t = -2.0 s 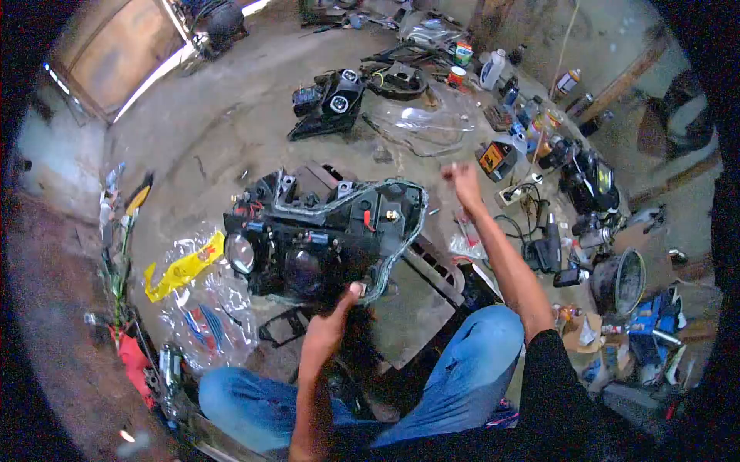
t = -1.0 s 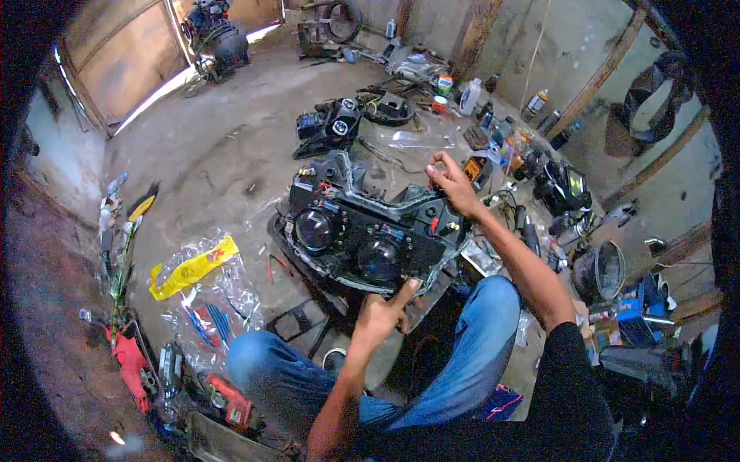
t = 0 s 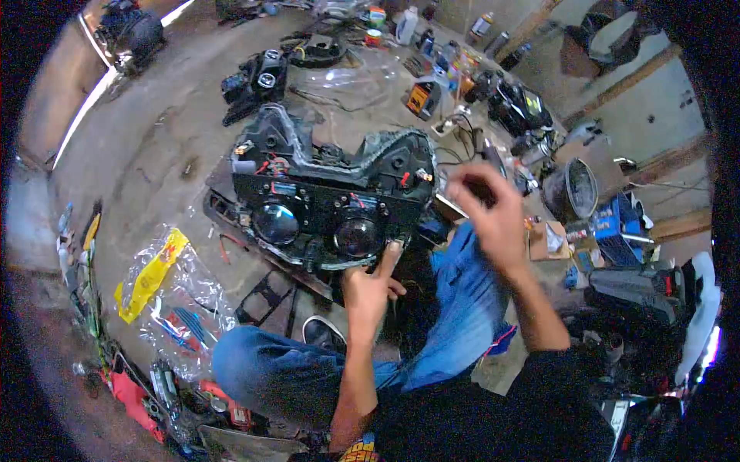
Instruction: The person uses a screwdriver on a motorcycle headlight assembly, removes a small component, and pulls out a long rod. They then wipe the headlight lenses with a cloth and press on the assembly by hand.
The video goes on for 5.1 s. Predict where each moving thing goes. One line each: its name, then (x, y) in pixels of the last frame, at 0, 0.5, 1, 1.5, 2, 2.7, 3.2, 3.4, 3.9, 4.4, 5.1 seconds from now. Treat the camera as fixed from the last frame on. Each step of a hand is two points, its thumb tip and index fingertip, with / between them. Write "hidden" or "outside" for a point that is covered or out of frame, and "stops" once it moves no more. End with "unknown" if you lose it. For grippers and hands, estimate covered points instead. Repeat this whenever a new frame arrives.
right hand: (452, 189)/(455, 178) (410, 265)/(413, 255) (409, 261)/(412, 255) (407, 256)/(410, 251) (402, 253)/(409, 249) stops

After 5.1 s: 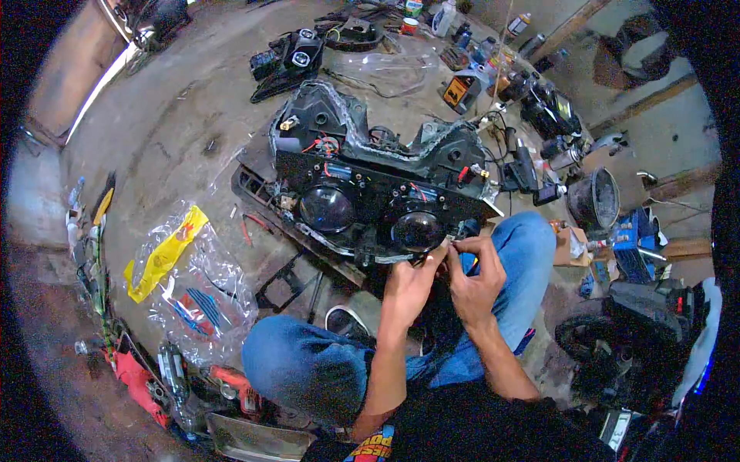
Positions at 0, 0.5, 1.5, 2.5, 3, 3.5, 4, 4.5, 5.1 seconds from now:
black dual-lens headlight assembly: (379, 180) (379, 180) (378, 180) (375, 185) (370, 182) (341, 178) (353, 173) stops
dark-handled screwdriver: hidden hidden hidden hidden hidden hidden hidden (499, 293) (526, 270)
left hand: (443, 244)/(441, 251) (442, 244)/(441, 251) (446, 244)/(437, 246) (210, 167)/(223, 153) (224, 187)/(247, 172) (248, 248)/(253, 231) (257, 322)/(246, 304) (293, 391)/(288, 378) (246, 347)/(219, 283)
right hand: (451, 251)/(460, 244) (450, 250)/(459, 247) (452, 247)/(463, 240) (491, 201)/(477, 193) (486, 163)/(463, 152) (431, 92)/(401, 107) (511, 286)/(503, 244) (505, 323)/(502, 319) (522, 281)/(523, 274)

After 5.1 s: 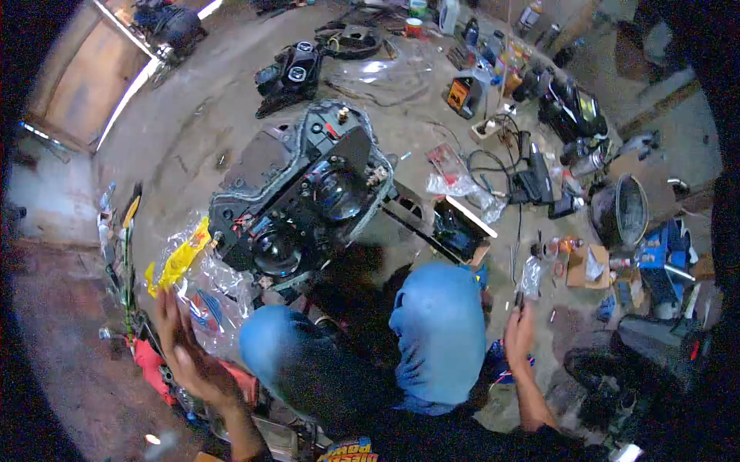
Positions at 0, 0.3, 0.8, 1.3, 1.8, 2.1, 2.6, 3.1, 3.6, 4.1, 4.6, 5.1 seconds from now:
dark-handled screwdriver: (520, 298) (472, 223) (417, 187) (413, 177) (415, 176) (420, 172) (428, 173) (388, 173) (373, 176) (366, 176) (368, 180) (372, 177)
left hand: (171, 347)/(165, 302) (150, 195)/(180, 158) (201, 175)/(205, 158) (235, 173)/(241, 162) (245, 178)/(250, 161) (263, 181)/(268, 168) (269, 180)/(273, 166) (265, 182)/(271, 165) (253, 182)/(248, 162) (249, 184)/(245, 175) stops
right hand: (515, 309)/(519, 301) (491, 247)/(494, 214) (446, 205)/(442, 178) (436, 186)/(438, 170) (439, 179)/(448, 163) (442, 177)/(453, 165) (444, 178)/(455, 163) (429, 183)/(441, 154) (406, 172)/(409, 138) (390, 165)/(390, 125) (390, 176)/(397, 136) (394, 166)/(401, 125)

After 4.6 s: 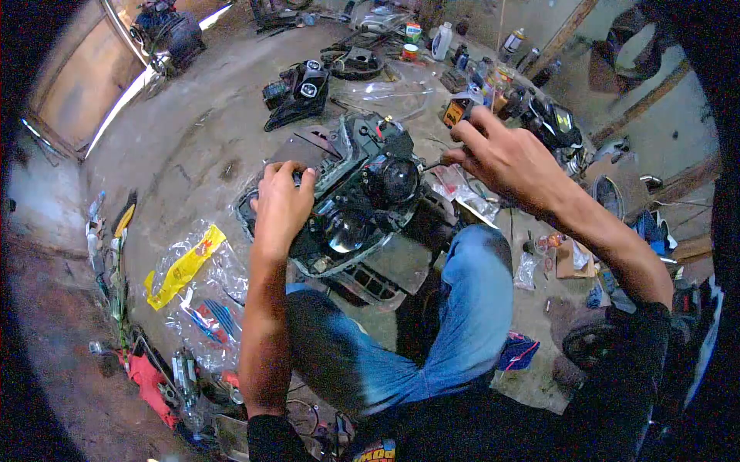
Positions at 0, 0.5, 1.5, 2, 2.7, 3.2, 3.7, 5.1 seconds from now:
black dual-lens headlight assembly: (345, 199) (343, 198) (339, 199) (337, 200) (349, 188) (358, 189) stops
left hand: (310, 171)/(300, 170) (305, 169)/(297, 168) (303, 169)/(296, 167) (348, 110)/(334, 129) (354, 126)/(345, 126) (356, 134)/(348, 125) (351, 134)/(329, 129) (352, 132)/(333, 129)
right hand: (458, 159)/(461, 133) (458, 153)/(462, 126) (468, 164)/(467, 145) (479, 169)/(464, 155) (478, 162)/(463, 146) (456, 163)/(474, 163) (482, 166)/(472, 151) (480, 165)/(473, 148)

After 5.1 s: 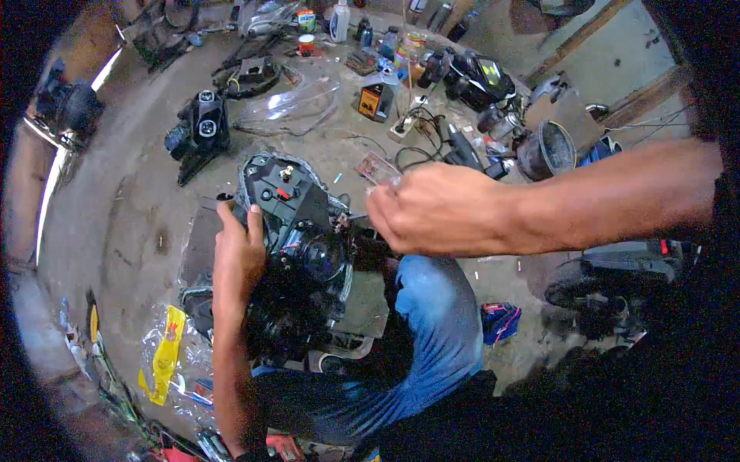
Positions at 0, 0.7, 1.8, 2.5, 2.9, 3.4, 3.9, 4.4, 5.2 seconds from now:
black dual-lens headlight assembly: (287, 260) (287, 260) (265, 287) (257, 308) (266, 294) (270, 291) (268, 293) (264, 290) (288, 264)
dark-handled screwdriver: (363, 217) (372, 220) (376, 390) (305, 383) (290, 391) (293, 385) (272, 390) (293, 391) (487, 312)
left hand: (253, 206)/(233, 203) (255, 205)/(230, 200) (234, 217)/(226, 227) (202, 234)/(216, 251) (234, 233)/(224, 231) (242, 232)/(242, 239) (236, 239)/(242, 244) (234, 234)/(239, 240) (250, 219)/(237, 242)
right hand: (413, 218)/(398, 197) (404, 232)/(415, 221) (409, 407)/(402, 384) (341, 398)/(316, 374) (347, 405)/(293, 388) (351, 405)/(304, 384) (323, 411)/(282, 389) (326, 412)/(332, 394) (484, 322)/(487, 312)

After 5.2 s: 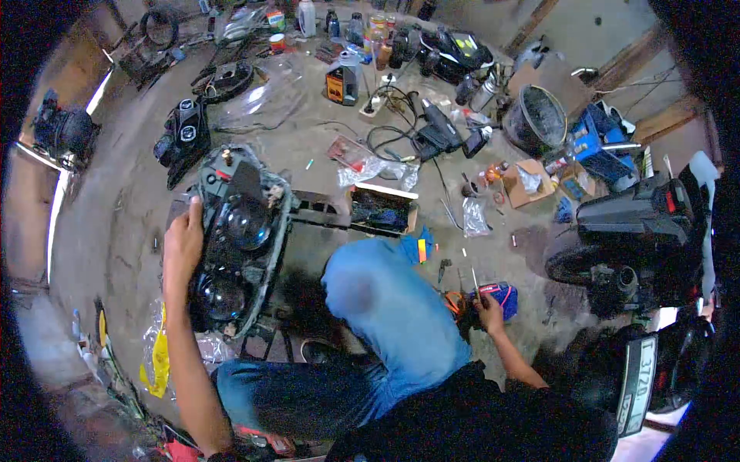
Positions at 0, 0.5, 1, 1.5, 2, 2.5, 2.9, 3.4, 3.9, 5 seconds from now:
black dual-lens headlight assembly: (237, 240) (231, 221) (264, 220) (261, 266) (255, 275) (249, 279) (272, 262) (254, 256) (253, 257) (212, 252)
long black T-handle wrench: hidden hidden (287, 362) (287, 362) (294, 344) (292, 429) (354, 385) (421, 304) (466, 262) (326, 173)
left hand: (196, 199)/(194, 224) (182, 200)/(175, 203) (231, 147)/(213, 199) (267, 229)/(239, 238) (243, 265)/(235, 253) (237, 275)/(225, 261) (223, 278)/(207, 271) (171, 191)/(127, 185) (179, 191)/(142, 171) (169, 178)/(137, 144)
right hand: (475, 301)/(479, 291) (470, 292)/(479, 290) (462, 277)/(466, 271) (333, 378)/(325, 375) (295, 385)/(288, 385) (287, 421)/(277, 421) (358, 398)/(354, 395) (405, 307)/(425, 313) (449, 243)/(436, 254) (352, 134)/(357, 134)

